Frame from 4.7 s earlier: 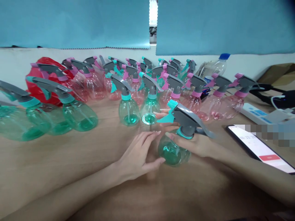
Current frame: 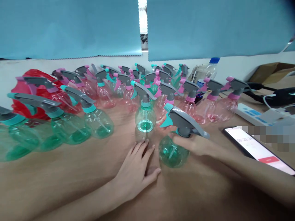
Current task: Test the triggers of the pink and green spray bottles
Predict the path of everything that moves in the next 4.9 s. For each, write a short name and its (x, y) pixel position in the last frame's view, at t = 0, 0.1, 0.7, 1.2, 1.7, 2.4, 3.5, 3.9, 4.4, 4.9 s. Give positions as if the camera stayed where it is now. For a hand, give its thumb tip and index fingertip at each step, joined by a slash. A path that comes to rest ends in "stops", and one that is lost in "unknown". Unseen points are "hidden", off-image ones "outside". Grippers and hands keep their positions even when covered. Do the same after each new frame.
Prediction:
right hand: (173, 135)/(167, 130) (173, 136)/(162, 131) (169, 135)/(161, 123) (170, 135)/(167, 136) (170, 135)/(168, 135) (169, 135)/(168, 133) (171, 136)/(170, 132) (171, 135)/(168, 133) (166, 134)/(157, 117) (166, 134)/(157, 115)

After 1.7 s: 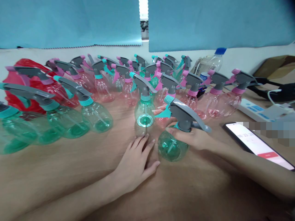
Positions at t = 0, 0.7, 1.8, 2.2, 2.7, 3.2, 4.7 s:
right hand: (170, 130)/(167, 130) (169, 130)/(167, 128) (171, 130)/(170, 127) (171, 129)/(168, 128) (166, 128)/(157, 111) (165, 128)/(157, 109) (170, 129)/(167, 121)

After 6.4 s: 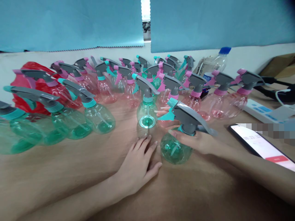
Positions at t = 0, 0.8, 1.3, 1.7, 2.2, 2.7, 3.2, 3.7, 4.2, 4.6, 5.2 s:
right hand: (170, 132)/(161, 113) (170, 131)/(160, 109) (170, 131)/(159, 113) (172, 132)/(160, 126) (174, 130)/(172, 128) (173, 133)/(161, 123) (170, 132)/(158, 111) (169, 132)/(158, 113) (172, 132)/(160, 122) (174, 133)/(160, 122) (176, 133)/(168, 125)

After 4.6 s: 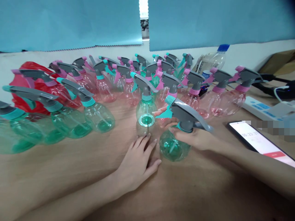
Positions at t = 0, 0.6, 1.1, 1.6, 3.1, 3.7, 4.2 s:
green spray bottle with grey and teal trigger: (178, 136) (179, 136) (179, 136) hidden (122, 111) (121, 107) (121, 107)
left hand: (159, 161)/(156, 142) (159, 161)/(156, 142) (159, 161)/(156, 142) (159, 161)/(156, 143) (117, 169)/(122, 161) (117, 166)/(123, 159) (120, 160)/(125, 155)
right hand: (172, 130)/(158, 120) (174, 130)/(166, 122) (167, 129)/(157, 116) unknown

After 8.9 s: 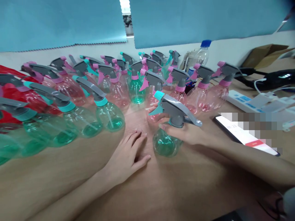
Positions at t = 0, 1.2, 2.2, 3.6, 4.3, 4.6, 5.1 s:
right hand: (164, 129)/(153, 113) (164, 127)/(160, 122) (161, 126)/(149, 113) (164, 128)/(162, 123) (162, 127)/(157, 127) (160, 128)/(148, 112) (161, 127)/(149, 110)

